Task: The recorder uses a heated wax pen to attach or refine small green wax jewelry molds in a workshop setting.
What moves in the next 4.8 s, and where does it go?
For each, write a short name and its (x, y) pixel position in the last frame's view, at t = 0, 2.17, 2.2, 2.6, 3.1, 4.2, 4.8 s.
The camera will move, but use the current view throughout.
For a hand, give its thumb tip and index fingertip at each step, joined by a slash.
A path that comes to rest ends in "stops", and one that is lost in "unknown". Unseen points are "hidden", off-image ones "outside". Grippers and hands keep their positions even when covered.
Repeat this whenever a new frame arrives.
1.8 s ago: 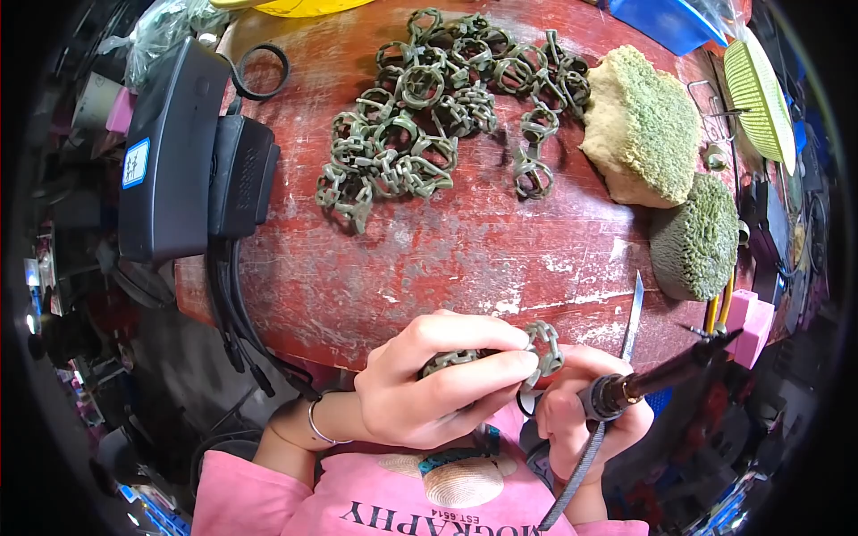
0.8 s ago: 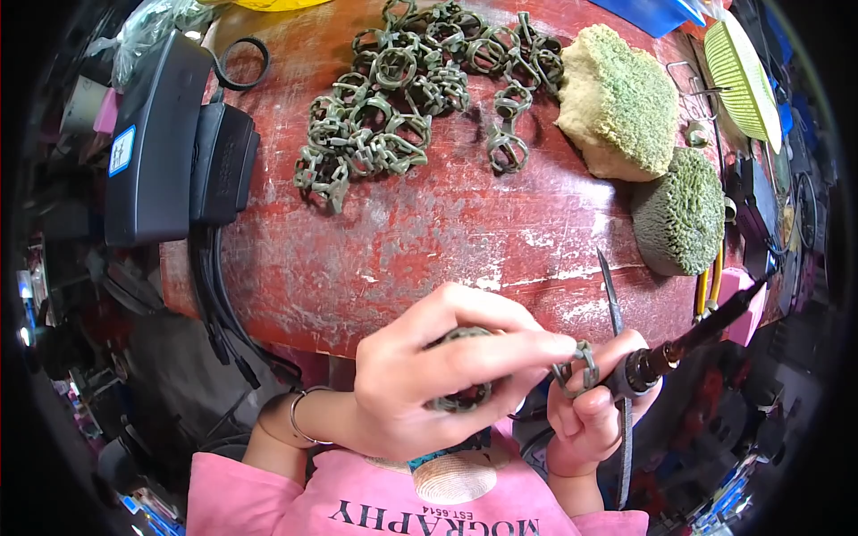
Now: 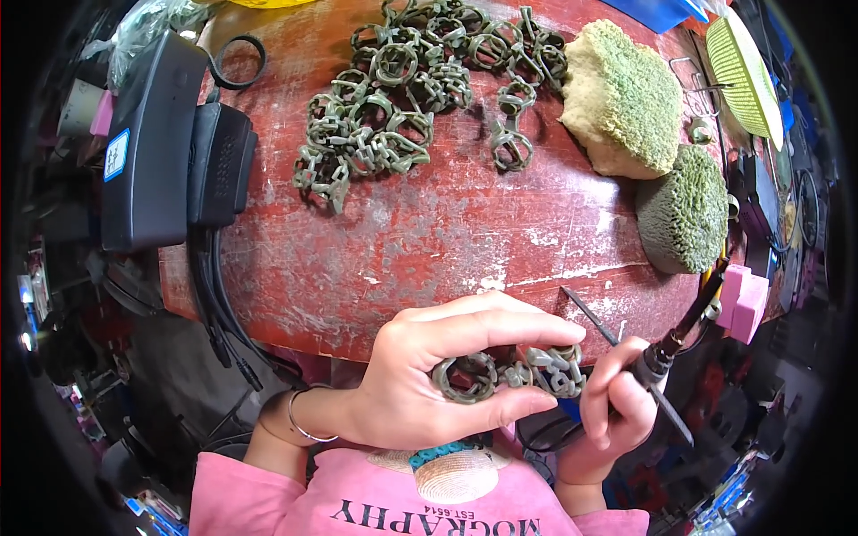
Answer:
black heated wax pen: (666, 348) (698, 443) (698, 444) (698, 439) (691, 432) (665, 369) (662, 362)
flat metal file: (630, 364) (659, 407) (662, 409) (659, 406) (661, 405) (624, 360) (617, 364)
bunch of green wax rings: (480, 375) (466, 373) (466, 373) (466, 370) (463, 362) (474, 377) (471, 371)
green wax ring: (555, 370) (547, 365) (547, 366) (549, 363) (549, 360) (573, 364) (573, 387)
left hand: (541, 406)/(565, 335) (517, 371)/(543, 332) (517, 371)/(543, 332) (522, 373)/(545, 330) (519, 361)/(541, 327) (535, 386)/(554, 343) (529, 386)/(559, 348)
right hand: (613, 380)/(593, 369) (610, 401)/(607, 384) (612, 403)/(609, 385) (625, 404)/(621, 377) (614, 396)/(618, 371) (581, 394)/(579, 368) (600, 397)/(588, 376)

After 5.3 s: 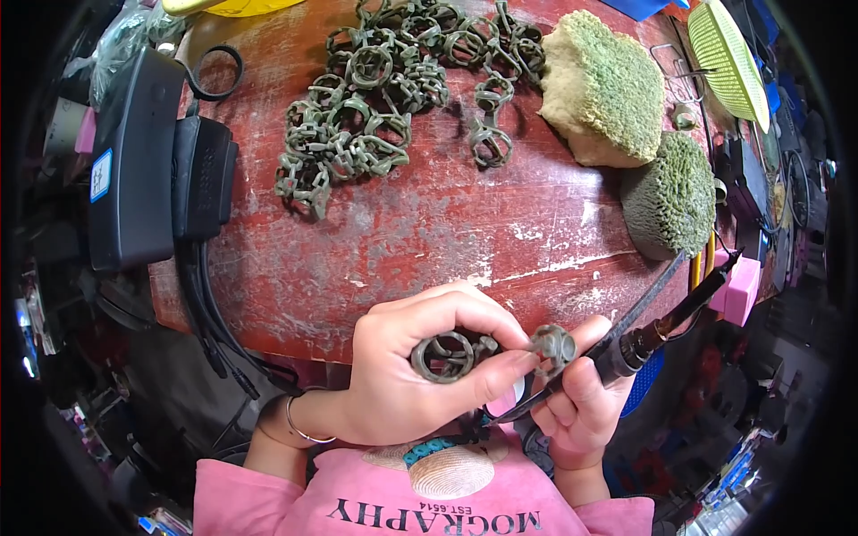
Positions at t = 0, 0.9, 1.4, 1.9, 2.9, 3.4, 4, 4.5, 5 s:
black heated wax pen: (648, 340) (537, 177) (635, 269) (653, 337) (662, 359) (645, 347) (724, 342) (670, 296) (600, 350)
flat metal file: (610, 336) (549, 166) (579, 251) (607, 308) (624, 324) (621, 324) (736, 365) (667, 348) (624, 366)
bunch of green wax rings: (452, 355) (367, 291) (408, 332) (444, 357) (472, 374) (478, 347) (486, 329) (463, 322) (477, 318)
green wax ring: (491, 146) (486, 152) (514, 295) (542, 346) (560, 361) (550, 346) (552, 329) (530, 320) (546, 313)
left hand: (514, 357)/(512, 342) (375, 278)/(420, 224) (480, 332)/(475, 273) (514, 367)/(519, 320) (528, 376)/(548, 327) (525, 355)/(534, 316) (526, 337)/(538, 306) (508, 322)/(514, 295) (520, 321)/(527, 286)
right hand: (570, 364)/(562, 353) (511, 221)/(505, 177) (523, 313)/(528, 287) (542, 372)/(548, 333) (560, 383)/(567, 365) (560, 369)/(567, 357) (704, 335)/(721, 323) (649, 309)/(661, 310) (589, 377)/(588, 351)

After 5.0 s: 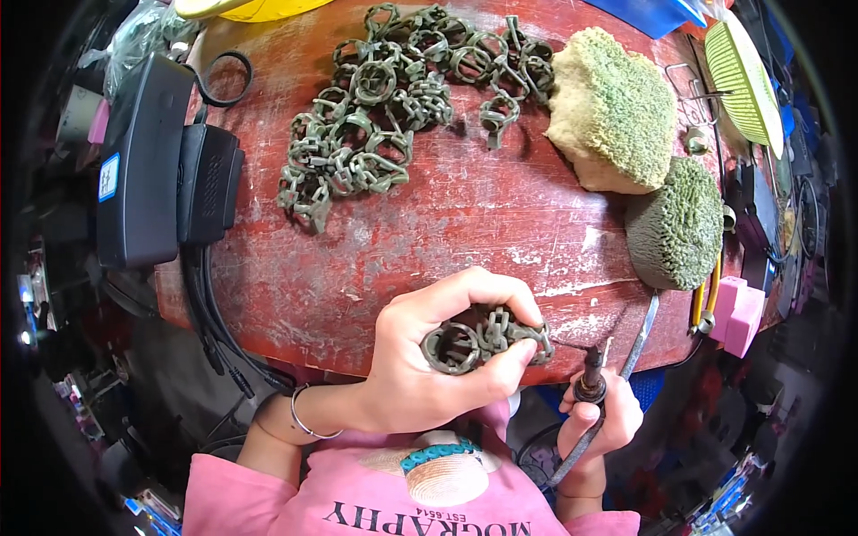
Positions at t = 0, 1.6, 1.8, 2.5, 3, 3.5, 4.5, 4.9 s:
black heated wax pen: (591, 378) hidden hidden (637, 396) (682, 352) (582, 379) stops
flat metal file: (614, 395) hidden hidden (642, 412) (677, 391) (615, 393) stops
bunch of green wax rings: (466, 342) hidden (463, 344) (468, 350) (467, 364) stops
green wax ring: (534, 343) hidden (533, 345) (534, 345) (512, 335) hidden hidden hidden

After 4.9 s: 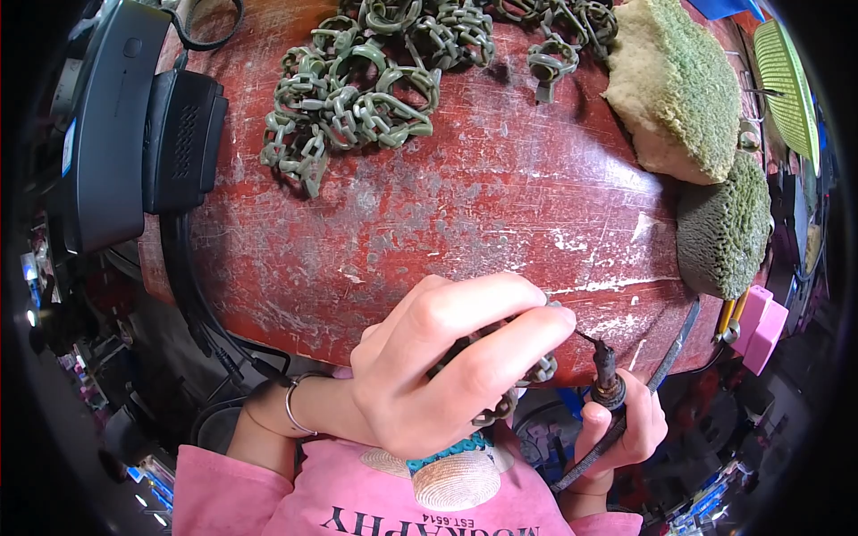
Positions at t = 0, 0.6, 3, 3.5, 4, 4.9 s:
black heated wax pen: (607, 379) (605, 380) (610, 386) (611, 385) (611, 385) (629, 391)
bunch of green wax rings: (496, 371) (495, 369) (480, 345) (479, 346) (477, 347) (487, 355)
left hand: (533, 329)/(560, 316) (536, 335)/(559, 315) (540, 360)/(546, 294) (540, 357)/(546, 298) (540, 357)/(544, 297) (546, 364)/(558, 306)
right hand: (566, 408)/(605, 377) (567, 408)/(606, 378) (576, 408)/(590, 379) (578, 407)/(589, 380) (580, 409)/(588, 381) (595, 420)/(598, 368)

